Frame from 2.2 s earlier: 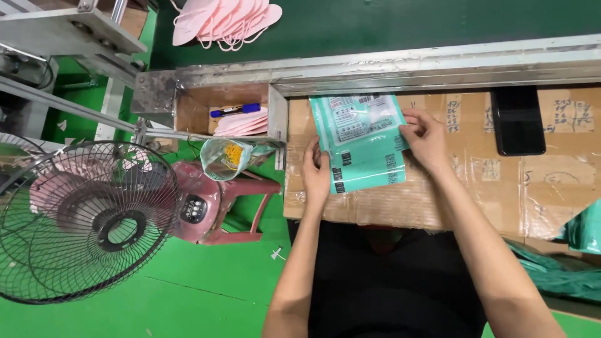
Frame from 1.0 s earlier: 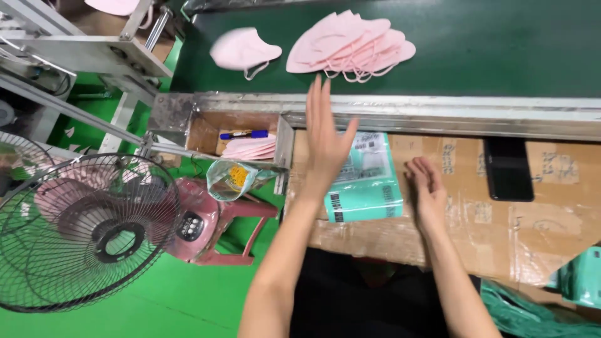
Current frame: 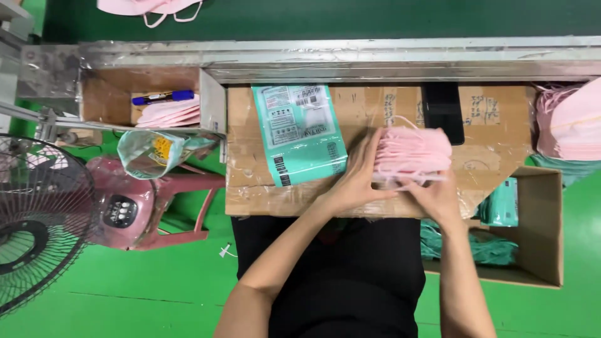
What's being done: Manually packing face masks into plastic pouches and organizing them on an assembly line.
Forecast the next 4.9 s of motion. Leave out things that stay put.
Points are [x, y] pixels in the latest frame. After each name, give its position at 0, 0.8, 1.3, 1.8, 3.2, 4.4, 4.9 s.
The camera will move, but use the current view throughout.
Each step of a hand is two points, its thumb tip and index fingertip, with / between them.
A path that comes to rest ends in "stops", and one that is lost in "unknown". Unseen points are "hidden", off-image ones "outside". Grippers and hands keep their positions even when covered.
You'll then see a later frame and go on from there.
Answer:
stack of pink face masks: [411, 155] [414, 156] [329, 136] [352, 157] [365, 180] [426, 162] hidden
teal plastic pouch: [299, 131] [299, 131] [270, 117] [320, 122] [378, 190] [436, 152] hidden
stack of pink face masks: [146, 6] [146, 6] [146, 6] [146, 6] [146, 6] [146, 6] [366, 13]
left hand: [396, 194]/[375, 125] [347, 164]/[346, 145] [303, 130]/[302, 126] [340, 165]/[341, 155] [340, 178]/[339, 166] [354, 90]/[338, 58] [372, 31]/[382, 13]
right hand: [406, 178]/[438, 134] [425, 158]/[432, 142] [346, 126]/[344, 115] [361, 146]/[371, 142] [413, 179]/[428, 160] [470, 158]/[473, 145] [478, 129]/[499, 100]

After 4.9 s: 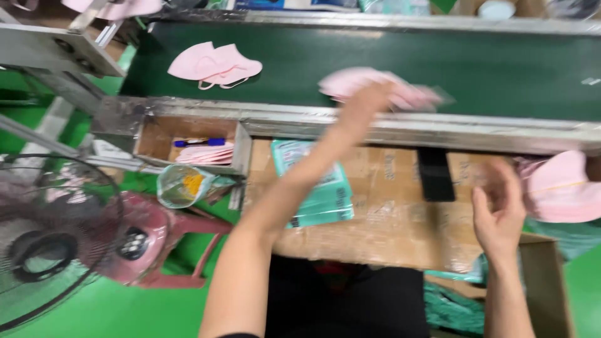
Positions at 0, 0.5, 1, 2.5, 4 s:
stack of pink face masks: [380, 90] [419, 217] [421, 230] [378, 216] [357, 250]
teal plastic pouch: [315, 181] [315, 181] [315, 181] [377, 170] [373, 240]
left hand: [384, 103]/[393, 91] [410, 255]/[390, 186] [405, 238]/[401, 197] [348, 209]/[336, 191] [343, 217]/[341, 210]
right hand: [473, 186]/[489, 163] [412, 234]/[440, 196] [410, 242]/[444, 203] [390, 208]/[397, 207] [424, 213]/[424, 209]

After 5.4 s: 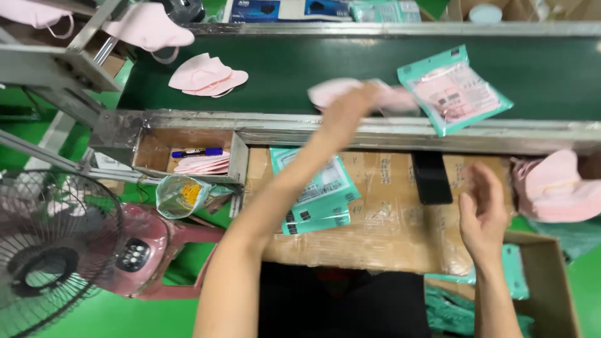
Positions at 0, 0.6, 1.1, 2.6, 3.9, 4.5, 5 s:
stack of pink face masks: [362, 97] [411, 216] [405, 209] [365, 206] [368, 240] [369, 237] hidden
teal plastic pouch: [319, 180] [319, 180] [319, 180] [349, 185] [373, 236] [374, 232] hidden
stack of pink face masks: [207, 75] [207, 75] [207, 75] [207, 75] [207, 75] [207, 75] [304, 58]
left hand: [367, 108]/[378, 93] [396, 248]/[384, 184] [380, 227]/[372, 194] [355, 217]/[351, 209] [346, 214]/[346, 216] [366, 204]/[364, 198] [332, 81]/[330, 57]
right hand: [461, 190]/[470, 166] [404, 237]/[436, 198] [417, 221]/[420, 208] [377, 201]/[400, 187] [412, 215]/[412, 211] [386, 226]/[386, 217] [499, 185]/[491, 176]

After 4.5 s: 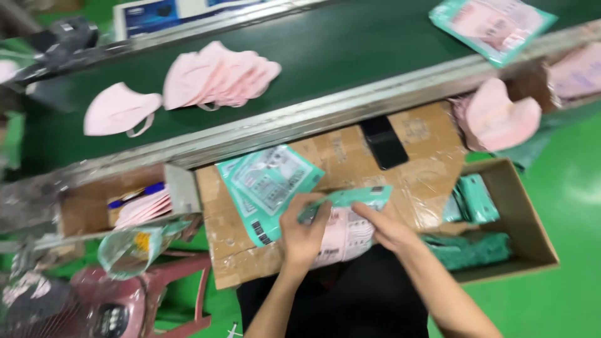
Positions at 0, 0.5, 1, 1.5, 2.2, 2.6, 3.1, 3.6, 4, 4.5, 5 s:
stack of pink face masks: [220, 77] [214, 74] [391, 199] [369, 207] [324, 206] [326, 208] [334, 195] [319, 188] [326, 223] [346, 234] [349, 216]
teal plastic pouch: [277, 180] [277, 180] [277, 180] [277, 180] [273, 189] [298, 182] [303, 173] [322, 184] [328, 221] [349, 226] [355, 209]
left hand: [327, 202]/[323, 196] [255, 85]/[243, 62] [375, 223]/[353, 171] [361, 223]/[344, 186] [304, 204]/[303, 196] [320, 214]/[322, 210] [324, 206]/[316, 197] [374, 248]/[376, 250] [313, 213]/[312, 205] [324, 211]/[319, 203] [322, 174]/[314, 167]
right hand: [358, 210]/[355, 200] [444, 136]/[435, 129] [383, 206]/[388, 181] [375, 218]/[372, 192] [332, 189]/[330, 180] [336, 195]/[342, 184] [351, 186]/[358, 171] [353, 200]/[352, 191] [374, 196]/[379, 177] [375, 192]/[374, 192] [379, 193]/[379, 178]

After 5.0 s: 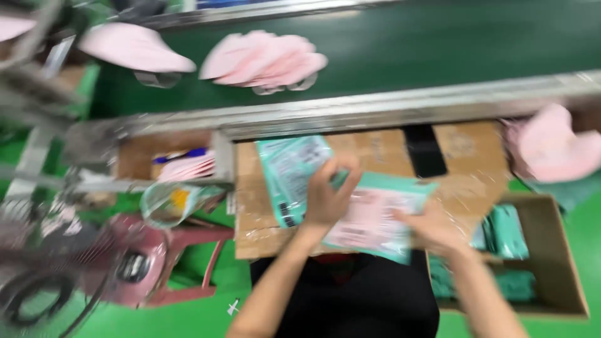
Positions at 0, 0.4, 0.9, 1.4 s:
stack of pink face masks: [265, 60] [274, 75] [413, 202] [392, 209]
left hand: [354, 173]/[347, 164] [298, 94]/[294, 71] [392, 219]/[379, 166] [386, 227]/[372, 188]
right hand: [401, 205]/[402, 191] [443, 174]/[438, 166] [409, 208]/[413, 187] [390, 222]/[402, 196]

